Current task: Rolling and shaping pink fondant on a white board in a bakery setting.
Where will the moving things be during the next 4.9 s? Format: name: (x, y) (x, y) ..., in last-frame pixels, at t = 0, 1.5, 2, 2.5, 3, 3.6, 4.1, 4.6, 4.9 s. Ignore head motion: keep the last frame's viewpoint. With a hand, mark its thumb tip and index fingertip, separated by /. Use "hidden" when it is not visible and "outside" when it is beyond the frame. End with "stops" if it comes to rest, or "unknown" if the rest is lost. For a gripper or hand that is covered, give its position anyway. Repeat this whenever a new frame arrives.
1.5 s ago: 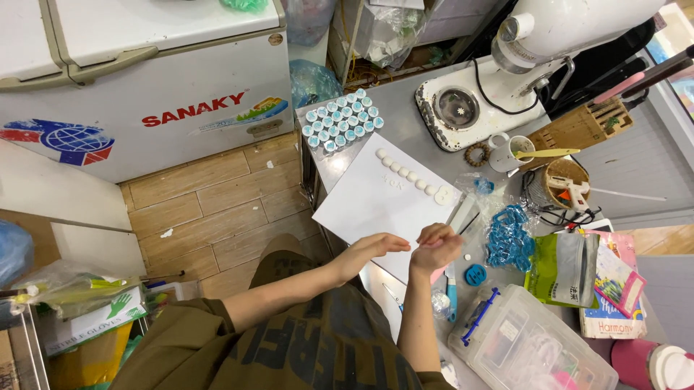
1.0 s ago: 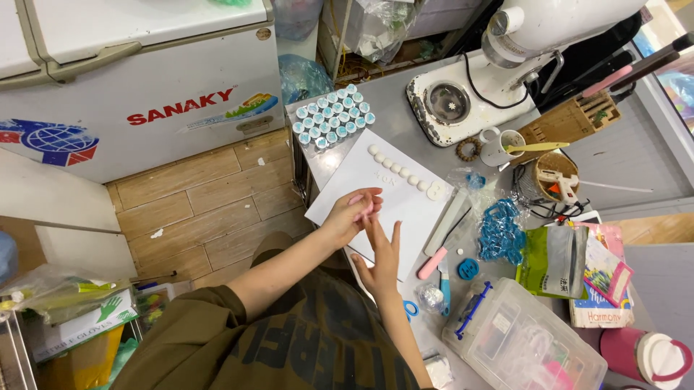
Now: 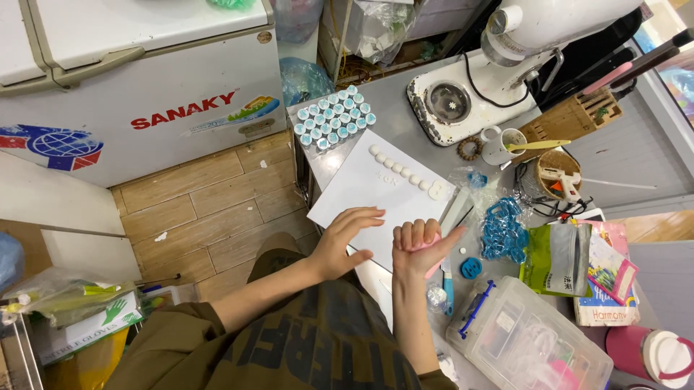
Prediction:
pink fondant: (425, 241) hidden (373, 263) (382, 248) hidden hidden hidden (369, 211) (369, 211)
translucent white rolling pin: (453, 212) (453, 212) (453, 212) (453, 212) (453, 212) (442, 201) (441, 216) (404, 223) (374, 209)
left hand: (373, 254)/(381, 221) (327, 215)/(358, 170) (335, 315)/(384, 207) (372, 255)/(404, 172) (388, 209)/(403, 176) (388, 216)/(390, 185) (394, 229)/(407, 200) (374, 182)/(384, 171) (377, 184)/(372, 164)
right hand: (468, 228)/(430, 245) (340, 302)/(357, 237) (379, 275)/(397, 222) (386, 265)/(418, 240) (371, 265)/(399, 216) (422, 224)/(444, 216) (433, 237)/(440, 240) (405, 247)/(413, 243) (380, 225)/(385, 211)

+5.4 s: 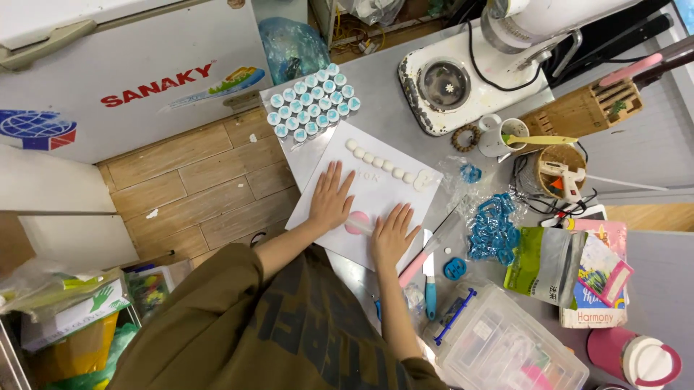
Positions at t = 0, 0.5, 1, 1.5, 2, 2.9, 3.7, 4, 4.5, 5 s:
pink fondant: (357, 223) (357, 223) (357, 221) (358, 220) (356, 229) (349, 214) (351, 207) (353, 202) (354, 198) (350, 203)
translucent white rolling pin: (360, 224) (361, 224) (361, 220) (364, 217) (351, 247) (352, 214) (354, 197) (352, 211) (350, 208) (352, 197)
left hand: (351, 198)/(351, 171) (353, 196)/(355, 169) (360, 191)/(358, 163) (366, 188)/(366, 160) (352, 233)/(351, 206) (347, 188)/(338, 168) (347, 164)/(337, 138) (340, 194)/(338, 169) (341, 199)/(339, 174) (346, 179)/(343, 151)
right hand: (379, 218)/(401, 204) (382, 212)/(401, 197) (381, 205)/(401, 189) (384, 204)/(401, 189) (363, 259)/(372, 246) (359, 211)/(368, 190) (374, 185)/(391, 165) (372, 206)/(384, 186) (370, 206)/(383, 187) (370, 184)/(388, 166)

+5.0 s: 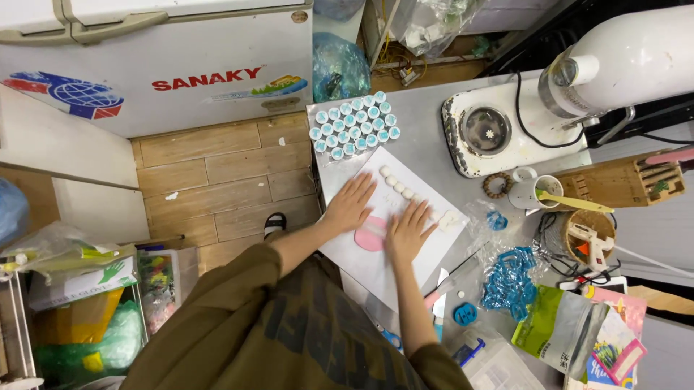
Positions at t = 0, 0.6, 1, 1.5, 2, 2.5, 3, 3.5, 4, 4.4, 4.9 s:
pink fondant: (371, 233) (374, 235) (370, 235) (372, 245) (367, 247) (366, 246) (370, 246) (367, 250) (367, 248) (371, 256) (373, 257)
translucent white rolling pin: (374, 229) (381, 223) (361, 251) (360, 282) (404, 256) (380, 239) (368, 252) (380, 241) (360, 256) (358, 277) (392, 305)
left hand: (372, 208)/(374, 181) (382, 203)/(382, 172) (356, 259)/(356, 225) (379, 236)/(381, 229) (360, 224)/(360, 219) (378, 212)/(389, 189) (357, 242)/(367, 218) (382, 220)/(385, 191) (349, 253)/(355, 224) (369, 249)/(384, 230) (378, 250)/(381, 242)
right hand: (394, 217)/(416, 202) (404, 205)/(430, 192) (370, 261)/(392, 244) (369, 304)/(381, 296) (413, 282)/(425, 270) (403, 229)/(418, 222) (379, 264)/(402, 250) (400, 235)/(427, 224) (371, 270)/(392, 254) (368, 292)/(375, 277) (398, 341)/(409, 327)

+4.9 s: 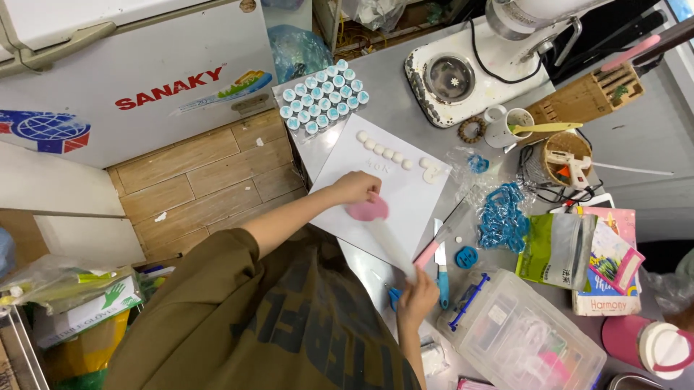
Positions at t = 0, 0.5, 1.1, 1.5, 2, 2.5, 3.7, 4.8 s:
translucent white rolling pin: (396, 250) (371, 193) (371, 186) (365, 206) (358, 242) (352, 239) (380, 182) (364, 227)
left hand: (372, 202)/(373, 195) (362, 166)/(355, 149) (368, 166)/(369, 137) (355, 206)/(355, 177) (357, 219)/(365, 203) (381, 207)/(386, 201) (362, 170)/(375, 143) (356, 205)/(359, 194)
right hand: (408, 282)/(416, 265) (390, 206)/(389, 190) (384, 180)/(398, 159) (366, 221)/(389, 198) (367, 250)/(381, 234) (366, 251)/(375, 241) (395, 153)/(407, 136) (376, 237)/(384, 221)

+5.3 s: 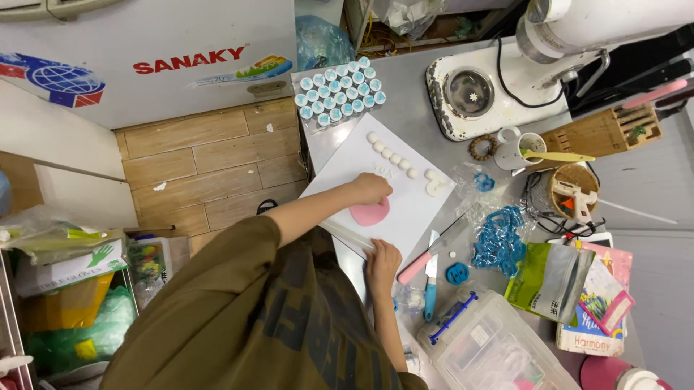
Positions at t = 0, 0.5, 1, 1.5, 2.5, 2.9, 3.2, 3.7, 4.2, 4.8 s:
translucent white rolling pin: (349, 235) (377, 196) (381, 192) (373, 202) (350, 244) (349, 246) (346, 244) (380, 204) (382, 194) (363, 213)
left hand: (381, 202)/(381, 195) (360, 167)/(356, 167) (377, 164)/(381, 134) (366, 181)/(371, 154) (378, 209)/(387, 193) (376, 209)/(381, 194) (383, 211)/(383, 204) (373, 180)/(369, 165) (371, 172)/(382, 143) (347, 206)/(355, 183)
right hand: (366, 251)/(374, 240) (397, 215)/(405, 203) (403, 169)/(426, 159) (395, 189)/(418, 176) (366, 260)/(373, 246) (366, 262)/(373, 248) (366, 261)/(372, 250) (397, 219)/(402, 204) (406, 176)/(427, 164) (372, 224)/(396, 209)

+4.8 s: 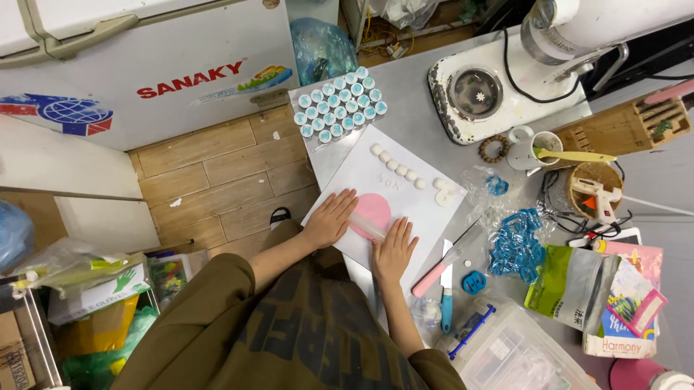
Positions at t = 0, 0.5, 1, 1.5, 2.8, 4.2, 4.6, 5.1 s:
pink fondant: (370, 216) (372, 224) (369, 230) (372, 232) (371, 229) (370, 249) (372, 228) (371, 224)
translucent white rolling pin: (365, 225) (362, 253) (356, 256) (374, 253) (369, 234) (336, 281) (380, 257) (381, 214)
left hand: (349, 220)/(356, 197) (354, 230)/(360, 211) (380, 220)/(385, 213) (368, 215)/(365, 205) (358, 239)/(355, 203) (384, 240)/(383, 236) (359, 211)/(354, 198) (380, 183)/(364, 150)
right hand: (376, 236)/(400, 219) (366, 272)/(379, 257) (361, 276)/(372, 261) (400, 286)/(400, 267) (377, 248)/(400, 231) (365, 294)/(369, 287) (398, 277)/(409, 267) (399, 201)/(420, 183)

